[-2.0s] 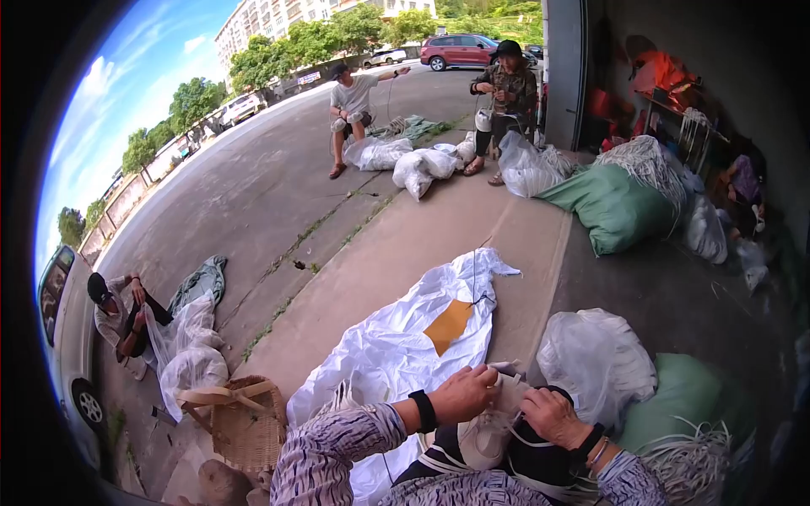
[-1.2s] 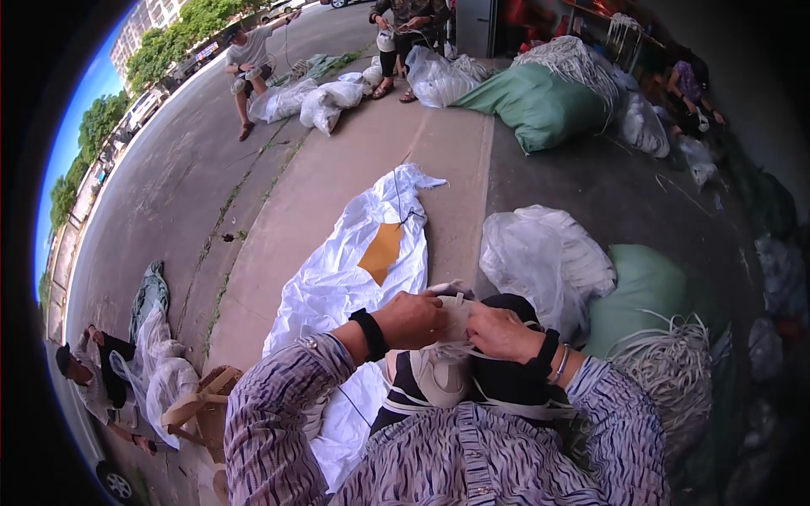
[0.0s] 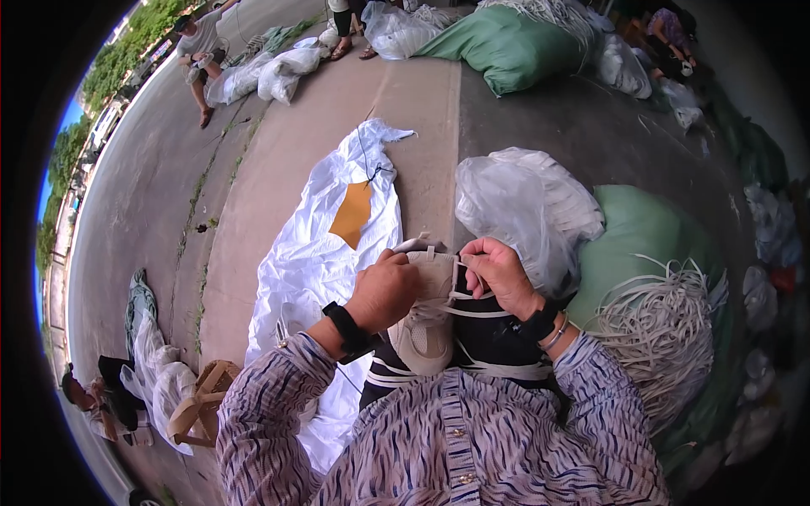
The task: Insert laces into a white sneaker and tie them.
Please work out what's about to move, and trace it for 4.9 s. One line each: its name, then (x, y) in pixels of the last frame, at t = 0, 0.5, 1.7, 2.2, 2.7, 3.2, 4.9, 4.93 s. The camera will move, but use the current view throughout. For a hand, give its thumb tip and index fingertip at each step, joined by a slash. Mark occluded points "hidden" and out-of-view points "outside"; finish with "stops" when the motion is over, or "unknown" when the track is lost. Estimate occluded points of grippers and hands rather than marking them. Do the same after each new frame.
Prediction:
white sneaker: (424, 315) (425, 311) (403, 299) (421, 319) (422, 315) (420, 319) (424, 308) (424, 308)
white shoelace: (445, 301) (447, 297) (405, 268) (445, 304) (427, 306) (435, 306) (430, 298) (429, 298)
left hand: (410, 292)/(411, 288) (418, 288)/(417, 289) (458, 311)/(463, 300) (434, 292)/(438, 278) (411, 287)/(412, 284) (430, 301)/(427, 288) (415, 304)/(413, 294) (412, 303)/(411, 294)
right hand: (467, 255)/(465, 257) (467, 255)/(463, 258) (453, 268)/(452, 269) (450, 281)/(455, 277) (438, 287)/(439, 283) (438, 283)/(438, 292) (462, 307)/(454, 293) (462, 312)/(454, 298)

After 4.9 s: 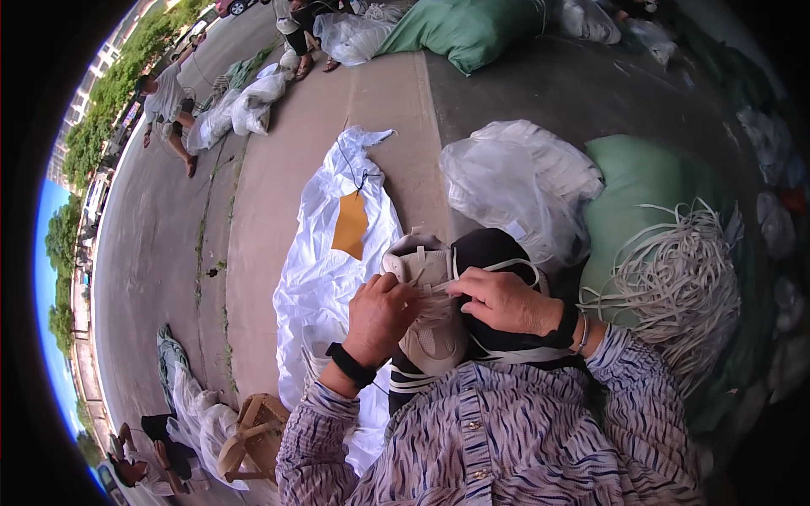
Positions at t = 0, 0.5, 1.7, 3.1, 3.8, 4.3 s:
left hand: (417, 307)/(413, 298) (400, 309)/(398, 294) (411, 302)/(410, 294) (394, 301)/(388, 305) (354, 297)/(348, 303) (377, 299)/(374, 289)
right hand: (466, 306)/(455, 293) (477, 275)/(470, 266) (468, 282)/(458, 271) (456, 307)/(459, 301) (464, 284)/(470, 279) (592, 266)/(588, 259)

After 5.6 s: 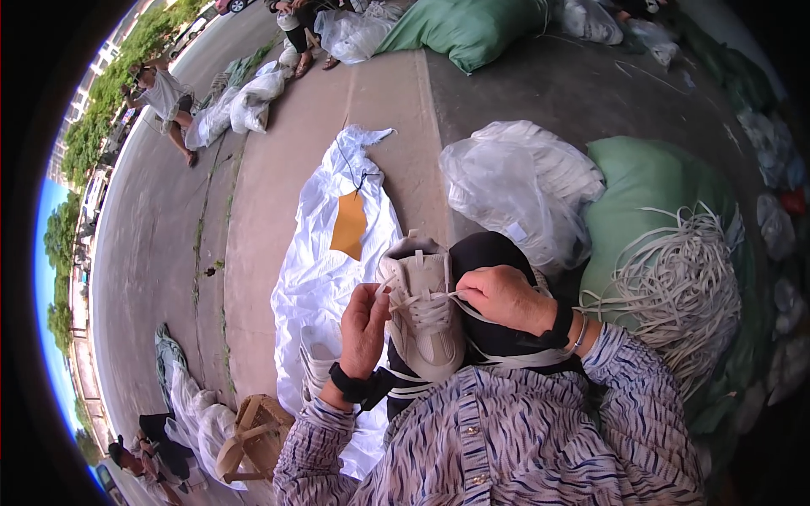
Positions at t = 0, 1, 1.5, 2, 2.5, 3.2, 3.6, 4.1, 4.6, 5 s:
white shoelace: (428, 301) (430, 312) (425, 299) (430, 302) (428, 303) (428, 310) (428, 316) (432, 311) (450, 304) (462, 290)
left hand: (394, 302)/(387, 288) (414, 292)/(410, 287) (368, 302)/(372, 314) (390, 300)/(398, 308) (394, 297)/(402, 309) (395, 295)/(389, 288) (391, 311)/(394, 294) (408, 300)/(416, 291) (438, 311)/(439, 303) (440, 303)/(444, 290)
right hand: (464, 293)/(462, 290) (464, 317)/(446, 292) (485, 270)/(480, 269) (465, 288)/(470, 288) (457, 289)/(465, 289) (451, 283)/(452, 282) (454, 293)/(449, 289) (443, 274)/(447, 273) (455, 263)/(458, 257) (717, 168)/(658, 109)

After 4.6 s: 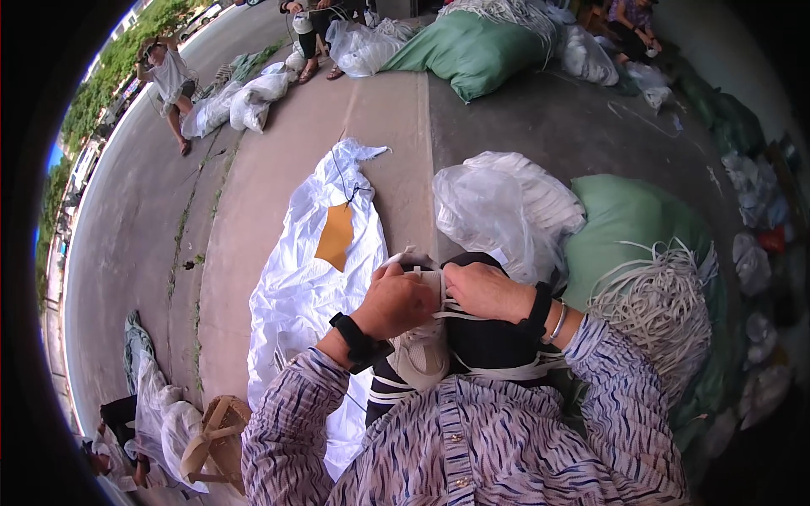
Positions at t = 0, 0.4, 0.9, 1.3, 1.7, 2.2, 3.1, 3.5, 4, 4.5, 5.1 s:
white shoelace: (438, 316) (467, 293) (418, 311) (410, 321) (429, 316) (428, 293) (418, 301) (410, 304) (414, 308) (412, 312) (412, 318)
left hand: (426, 322)/(427, 315) (428, 315)/(433, 303) (384, 315)/(389, 297) (373, 317)/(383, 291) (412, 315)/(407, 310) (394, 321)/(385, 313) (253, 269)/(263, 273) (207, 310)/(213, 304) (380, 301)/(381, 303) (382, 300)/(384, 313) (393, 300)/(393, 285)
right hand: (446, 278)/(449, 273) (687, 201)/(644, 154) (480, 281)/(470, 274) (412, 284)/(413, 281) (446, 322)/(450, 331) (608, 191)/(608, 197) (666, 224)/(662, 228) (541, 259)/(535, 253) (448, 289)/(450, 289) (443, 296)/(444, 291) (442, 292)/(436, 287)

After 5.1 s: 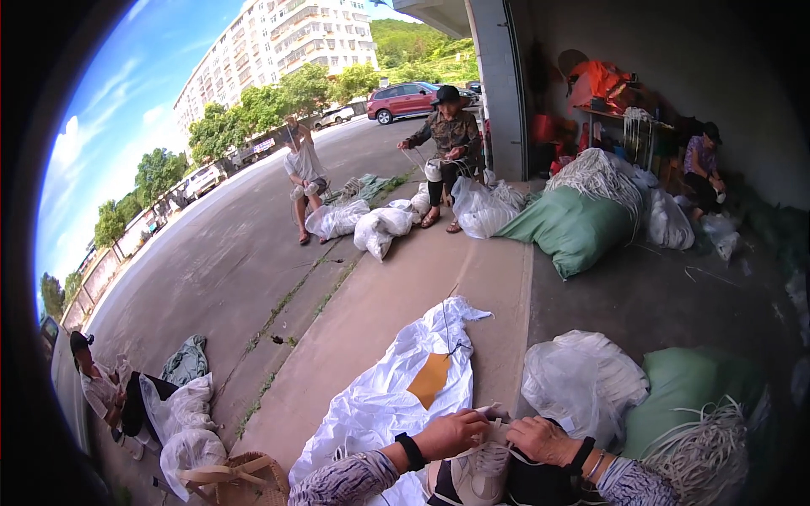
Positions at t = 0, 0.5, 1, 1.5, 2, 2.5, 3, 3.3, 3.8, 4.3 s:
white shoelace: (487, 455) (488, 466) (554, 442) (508, 469) (500, 442) (494, 442) (494, 449) (489, 450) (494, 445) (490, 453)
left hand: (477, 439)/(481, 428) (486, 444)/(486, 441) (486, 428)/(490, 431) (497, 445)/(503, 434) (431, 402)/(443, 407) (399, 392)/(412, 391) (476, 442)/(467, 436) (454, 437)/(456, 439) (378, 372)/(393, 377) (468, 432)/(472, 440)
right hand: (517, 441)/(513, 437) (504, 444)/(506, 438) (481, 440)/(481, 438) (514, 434)/(507, 438) (584, 390)/(575, 396) (530, 421)/(526, 421) (522, 438)/(524, 440) (518, 440)/(518, 440) (519, 438)/(514, 429) (512, 439)/(515, 441)

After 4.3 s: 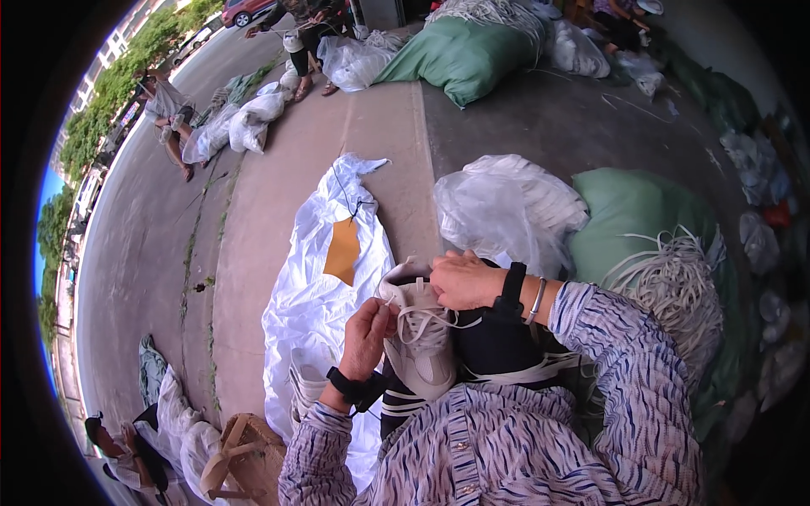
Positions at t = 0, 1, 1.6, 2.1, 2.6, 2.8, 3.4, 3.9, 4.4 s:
right hand: (443, 298)/(447, 298) (407, 302)/(403, 302) (409, 300)/(410, 298) (487, 248)/(485, 244) (447, 298)/(453, 311) (446, 297)/(454, 308) (451, 299)/(458, 312) (456, 300)/(448, 303) (507, 480)/(444, 472)

